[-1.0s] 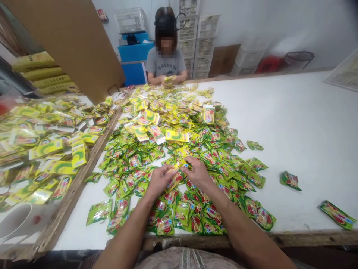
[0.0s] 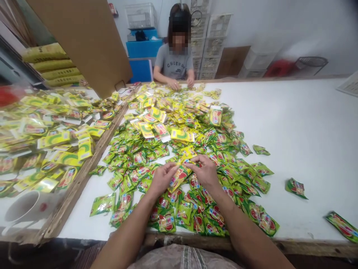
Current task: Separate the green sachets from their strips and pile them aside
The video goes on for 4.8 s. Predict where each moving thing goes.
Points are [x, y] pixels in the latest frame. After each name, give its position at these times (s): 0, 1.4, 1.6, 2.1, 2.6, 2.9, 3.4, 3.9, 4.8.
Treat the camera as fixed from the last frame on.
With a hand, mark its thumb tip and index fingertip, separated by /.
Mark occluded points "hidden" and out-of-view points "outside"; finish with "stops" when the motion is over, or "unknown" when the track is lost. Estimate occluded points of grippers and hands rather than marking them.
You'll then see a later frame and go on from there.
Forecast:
yellow printed carton: [182, 135] [182, 135] [182, 135] [182, 135] [182, 135] [182, 135] [185, 135] [180, 165] [181, 175]
small yellow sachet: hidden hidden [190, 154] [191, 162] [184, 168] [186, 166] [198, 156] [202, 154] [192, 162]
left hand: [180, 167]/[181, 166] [119, 121]/[122, 127] [174, 161]/[165, 162] [180, 167]/[172, 163] [180, 165]/[178, 165] [183, 161]/[179, 161] [182, 143]/[186, 131] [185, 165]/[185, 162] [185, 171]/[187, 169]
right hand: [185, 161]/[191, 163] [191, 160]/[186, 154] [193, 154]/[190, 153] [192, 159]/[192, 157] [181, 168]/[183, 159] [181, 166]/[183, 160] [196, 155]/[197, 153] [200, 154]/[200, 151] [191, 166]/[190, 161]

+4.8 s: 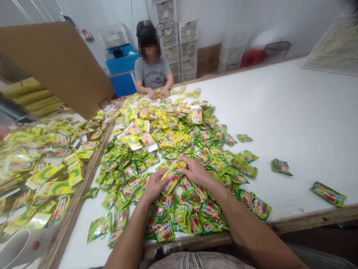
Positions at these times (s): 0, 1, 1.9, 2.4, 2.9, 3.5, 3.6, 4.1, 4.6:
small yellow sachet: hidden hidden hidden hidden hidden [171, 145] [175, 153] [179, 161] [176, 167]
left hand: [173, 176]/[176, 172] [170, 176]/[172, 174] [168, 173]/[170, 169] [168, 176]/[169, 175] [92, 132]/[60, 128] [168, 146]/[172, 147] [172, 153]/[172, 156] [164, 167]/[158, 167] [169, 167]/[166, 167]
right hand: [179, 169]/[177, 164] [170, 176]/[171, 162] [172, 168]/[172, 161] [172, 175]/[170, 165] [183, 156]/[184, 149] [188, 151]/[188, 148] [182, 155]/[184, 147] [180, 161]/[179, 157] [174, 165]/[176, 160]

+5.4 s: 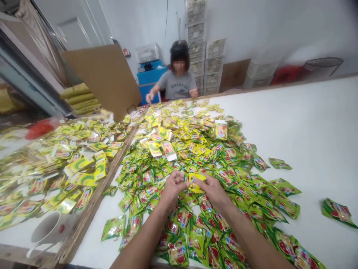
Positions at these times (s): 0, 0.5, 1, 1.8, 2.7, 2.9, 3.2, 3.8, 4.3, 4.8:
yellow printed carton: [168, 150] [169, 154] [172, 164] [186, 192] [181, 193] [181, 193] [182, 191] [149, 161] hidden hidden
yellow printed carton: [154, 149] [154, 149] [154, 149] [154, 149] [154, 149] [154, 149] [154, 149] [150, 146] [148, 144] [162, 172]
small yellow sachet: [196, 182] [200, 180] [203, 176] [201, 181] [191, 183] [192, 183] hidden hidden hidden hidden
left hand: [192, 183]/[183, 178] [164, 158]/[171, 145] [173, 171]/[169, 164] [187, 189]/[186, 186] [184, 185]/[183, 182] [184, 186]/[183, 182] [185, 183]/[183, 181] [151, 162]/[151, 162] [153, 154]/[158, 148] [166, 175]/[159, 169]
right hand: [194, 178]/[194, 177] [196, 175]/[197, 173] [201, 173]/[201, 171] [198, 179]/[198, 177] [193, 183]/[197, 182] [193, 184]/[198, 182] [190, 185]/[190, 183] [192, 181]/[195, 172] [192, 169]/[195, 163] [179, 169]/[182, 168]

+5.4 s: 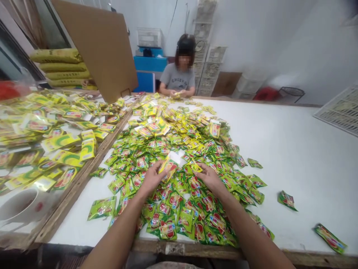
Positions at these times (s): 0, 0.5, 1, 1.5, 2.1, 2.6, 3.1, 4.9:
yellow printed carton: [170, 167] [168, 175] [170, 175] [170, 176] [173, 180] [165, 174] [172, 180] hidden
green sachet: [193, 168] [184, 163] [190, 167] [190, 163] hidden hidden hidden hidden
small yellow sachet: hidden hidden hidden hidden hidden [191, 161] [185, 172] hidden
left hand: [170, 169]/[169, 162] [171, 169]/[173, 169] [173, 170]/[172, 171] [174, 172]/[174, 171] [177, 177]/[176, 174] [168, 170]/[165, 162] [176, 177]/[176, 171] [150, 145]/[145, 143]
right hand: [192, 171]/[193, 165] [187, 166]/[190, 165] [191, 164]/[193, 160] [191, 163]/[196, 162] [180, 171]/[189, 175] [189, 165]/[186, 162] [182, 173]/[184, 174] [214, 128]/[220, 127]

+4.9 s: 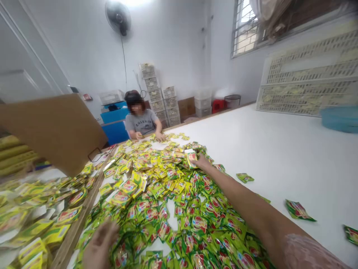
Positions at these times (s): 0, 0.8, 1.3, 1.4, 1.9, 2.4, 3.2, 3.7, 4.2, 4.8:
yellow printed carton: [191, 158] [156, 243] [144, 238] [150, 246] [165, 256] [165, 263] [163, 256] [163, 265] outside outside
green sachet: hidden hidden [168, 224] [173, 217] [172, 227] hidden hidden hidden hidden hidden
small yellow sachet: hidden hidden hidden hidden hidden hidden [189, 186] [174, 234] [174, 240] hidden
left hand: [123, 225]/[119, 222] [151, 233]/[155, 225] [142, 229]/[144, 225] [153, 233]/[151, 227] [170, 246]/[167, 229] [171, 249]/[169, 243] [164, 239]/[163, 230] [167, 245]/[166, 234] [167, 247]/[168, 237] [166, 244]/[169, 235]
right hand: [190, 160]/[196, 155] outside/[154, 246] [172, 225]/[179, 225] [176, 217]/[181, 213] [173, 229]/[174, 225] [173, 237]/[175, 234] [187, 187]/[192, 189] [171, 222]/[173, 223] [169, 228]/[169, 232] [164, 247]/[163, 228]

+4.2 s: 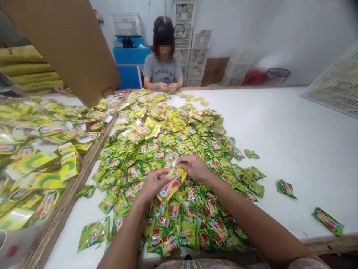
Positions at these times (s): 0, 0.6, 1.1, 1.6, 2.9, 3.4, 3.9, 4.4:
yellow printed carton: hidden hidden hidden hidden hidden [133, 134] [149, 160] [159, 191]
yellow printed carton: hidden hidden hidden hidden hidden hidden [160, 150] [165, 156]
left hand: [174, 177]/[173, 172] [173, 175]/[174, 171] [173, 172]/[174, 168] [93, 133]/[64, 129] [88, 144]/[85, 140] [141, 134]/[132, 137] [150, 156]/[146, 152] [162, 181]/[162, 179]
right hand: [177, 166]/[176, 169] [172, 176]/[172, 165] [171, 173]/[167, 161] [180, 146]/[186, 146] unknown

